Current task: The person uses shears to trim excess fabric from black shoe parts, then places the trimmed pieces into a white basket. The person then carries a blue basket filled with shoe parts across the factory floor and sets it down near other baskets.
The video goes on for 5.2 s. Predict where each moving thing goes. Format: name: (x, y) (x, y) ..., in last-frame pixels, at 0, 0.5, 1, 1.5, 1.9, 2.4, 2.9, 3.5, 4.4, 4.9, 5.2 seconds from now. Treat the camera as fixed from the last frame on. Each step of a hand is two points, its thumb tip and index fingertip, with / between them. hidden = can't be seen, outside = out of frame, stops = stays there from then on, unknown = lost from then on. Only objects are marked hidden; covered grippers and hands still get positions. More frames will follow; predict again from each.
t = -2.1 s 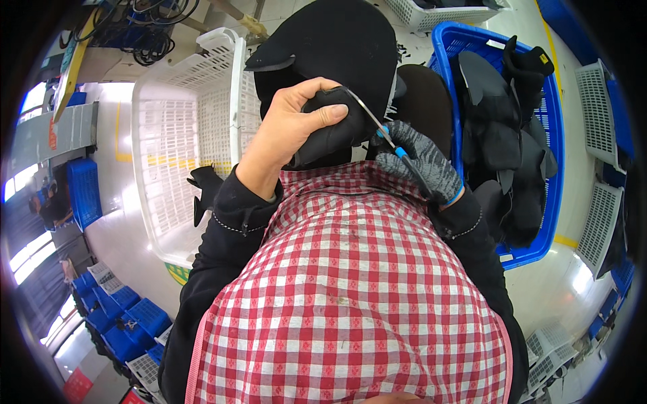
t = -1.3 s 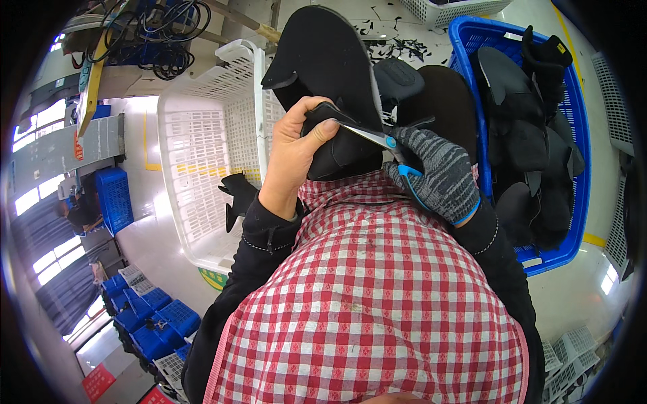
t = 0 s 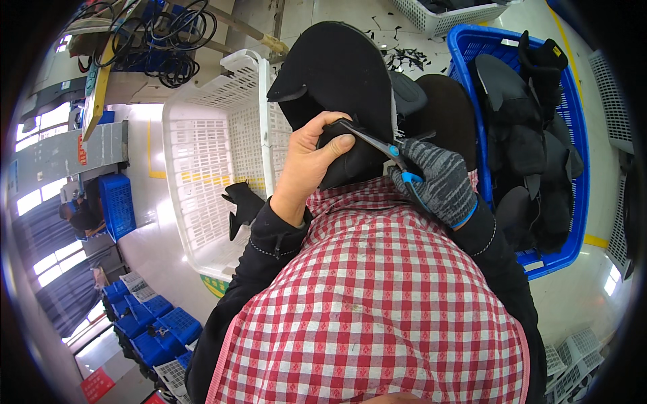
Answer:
blue-handled shears: (393, 150) (428, 153) (422, 154) (424, 156) (433, 160) (446, 143) (454, 129) (460, 127) (473, 107) (482, 78) (467, 87)
black shoe upper: (339, 101) (357, 104) (363, 108) (363, 114) (363, 128) (376, 117) (390, 106) (414, 99) (436, 90) (392, 92) (364, 106)
left hand: (354, 140)/(351, 125) (369, 131)/(370, 118) (386, 139)/(386, 125) (386, 144)/(387, 128) (383, 145)/(373, 121) (388, 135)/(383, 126) (393, 133)/(387, 130) (405, 136)/(396, 136) (410, 121)/(403, 114) (330, 98)/(332, 94) (285, 106)/(288, 99)
right hand: (397, 172)/(401, 149) (412, 187)/(409, 154) (416, 181)/(410, 168) (421, 184)/(415, 165) (435, 189)/(427, 166) (452, 172)/(444, 152) (467, 152)/(458, 119) (480, 144)/(468, 115) (466, 125)/(455, 110) (461, 102)/(460, 83) (450, 109)/(447, 92)

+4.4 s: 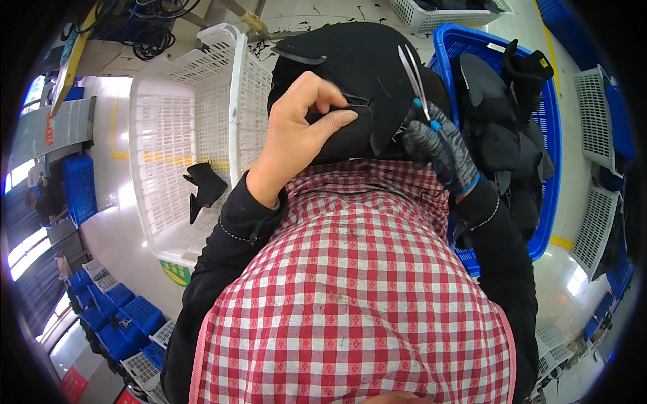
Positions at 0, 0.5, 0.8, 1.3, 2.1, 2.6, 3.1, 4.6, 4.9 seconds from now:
blue-handled shears: (423, 105) (438, 77) (420, 85) (390, 107) hidden hidden hidden (332, 136) (330, 119)
black shoe upper: (349, 89) (313, 90) (296, 102) (270, 126) (548, 139) (443, 158) stops
black shoe upper: (205, 187) (205, 187) (205, 187) (205, 187) (205, 187) (205, 187) (166, 203) (291, 146) (300, 129)
left hand: (349, 117)/(341, 109) (270, 91)/(274, 87) (229, 97)/(234, 90) (265, 176)/(252, 152) (500, 147)/(500, 126) (201, 200)/(196, 199) (208, 199)/(213, 203) (164, 114)/(167, 106) (263, 152)/(238, 120)
right hand: (411, 123)/(403, 107) (410, 100)/(413, 80) (398, 106)/(398, 88) (370, 135)/(372, 117) (555, 178)/(569, 177) (577, 127)/(594, 125) unknown

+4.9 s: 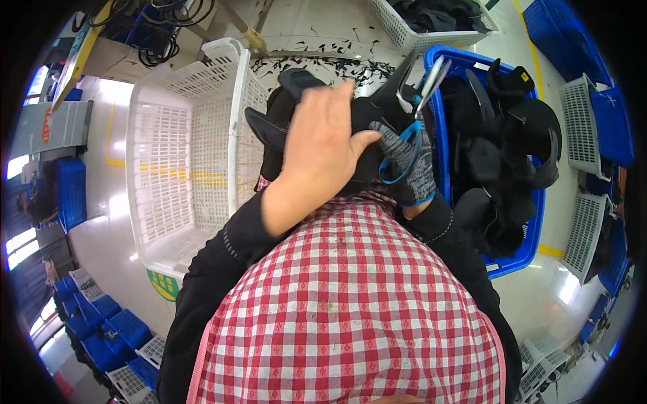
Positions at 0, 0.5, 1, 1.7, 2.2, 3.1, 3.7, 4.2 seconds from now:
blue-handled shears: (419, 109) (423, 124) (412, 144) (437, 121) (398, 146) (411, 144) (423, 143) (431, 145)
black shoe upper: (354, 126) (359, 131) (361, 137) (354, 128) (341, 130) (353, 129) (368, 125) (378, 130)
left hand: (368, 126)/(354, 89) (384, 130)/(381, 110) (385, 123)/(383, 113) (404, 137)/(410, 129) (373, 119)/(372, 111) (391, 118)/(387, 106) (402, 129)/(382, 114) (408, 134)/(390, 114)
right hand: (393, 129)/(396, 110) (408, 149)/(408, 126) (403, 163)/(399, 150) (433, 146)/(436, 122) (384, 166)/(386, 151) (399, 166)/(396, 149) (414, 169)/(407, 148) (425, 170)/(417, 149)

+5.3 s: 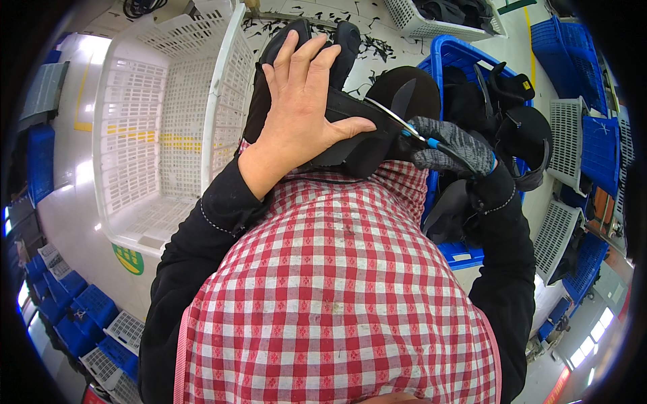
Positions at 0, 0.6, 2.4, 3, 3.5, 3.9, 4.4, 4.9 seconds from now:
blue-handled shears: (410, 131) (403, 125) (375, 84) (390, 97) (380, 120) (374, 108) (369, 109) (368, 108)
black shoe upper: (339, 116) (330, 114) (318, 109) (304, 34) (316, 48) (317, 47) (313, 47) (311, 45)
left hand: (368, 129)/(341, 49) (367, 123)/(330, 38) (322, 130)/(285, 62) (287, 48)/(280, 24) (293, 47)/(291, 32) (296, 47)/(295, 31) (293, 48)/(293, 29) (289, 48)/(292, 28)
right hand: (415, 160)/(404, 134) (405, 154)/(395, 125) (375, 117)/(372, 86) (369, 133)/(365, 97) (379, 146)/(372, 132) (374, 139)/(371, 113) (367, 139)/(366, 113) (369, 134)/(366, 112)

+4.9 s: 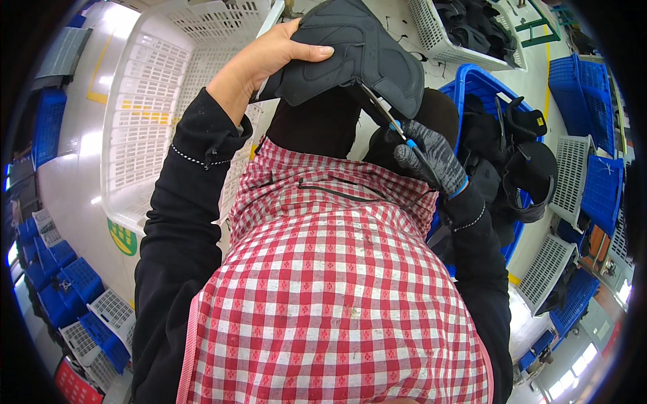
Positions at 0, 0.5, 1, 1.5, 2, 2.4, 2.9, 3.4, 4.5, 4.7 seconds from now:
blue-handled shears: (395, 125) (390, 120) (391, 117) (443, 128) (432, 87) (446, 109) (441, 149) (444, 127) (453, 132) (450, 129)
black shoe upper: (351, 56) (351, 55) (350, 58) (349, 53) (353, 55) (370, 37) (370, 70) (396, 63) (386, 88) (387, 86)
left hand: (331, 54)/(334, 35) (332, 52)/(333, 35) (327, 55)/(329, 40) (336, 51)/(332, 36) (339, 65)/(336, 47) (332, 64)/(344, 49) (321, 27)/(329, 14) (404, 130)/(416, 126) (401, 124)/(400, 120) (403, 124)/(402, 121)
right hand: (393, 151)/(391, 128) (387, 146)/(385, 129) (389, 142)/(390, 120) (421, 152)/(422, 121) (392, 115)/(403, 90) (453, 127)/(432, 104) (414, 158)/(423, 122) (409, 146)/(433, 122) (473, 137)/(460, 117) (469, 130)/(453, 112)

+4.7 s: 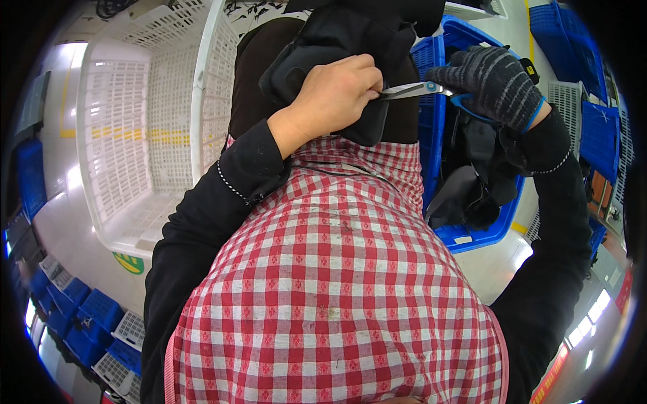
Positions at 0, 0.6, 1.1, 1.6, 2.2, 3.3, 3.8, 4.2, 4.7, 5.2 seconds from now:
blue-handled shears: (431, 88) (416, 92) (416, 101) (416, 100) (418, 105) (472, 60) (471, 40) (457, 2) (367, 53) (417, 46)
black shoe upper: (349, 53) (353, 52) (357, 51) (356, 52) (359, 52) (351, 52) (376, 42) (358, 120) (362, 141) (349, 125)
left hand: (375, 91)/(373, 87) (372, 91)/(369, 88) (370, 93)/(370, 86) (364, 100)/(365, 94) (362, 87)/(373, 82) (277, 103)/(275, 70) (326, 121)/(306, 60) (293, 44)/(306, 35) (343, 91)/(335, 85) (321, 62)/(323, 48)
right hand: (453, 86)/(431, 69) (444, 87)/(424, 74) (444, 100)/(426, 88) (441, 100)/(428, 90) (442, 104)/(424, 92) (455, 72)/(461, 51) (452, 52)/(456, 30) (441, 31)/(438, 7) (363, 78)/(362, 60) (431, 55)/(422, 34)

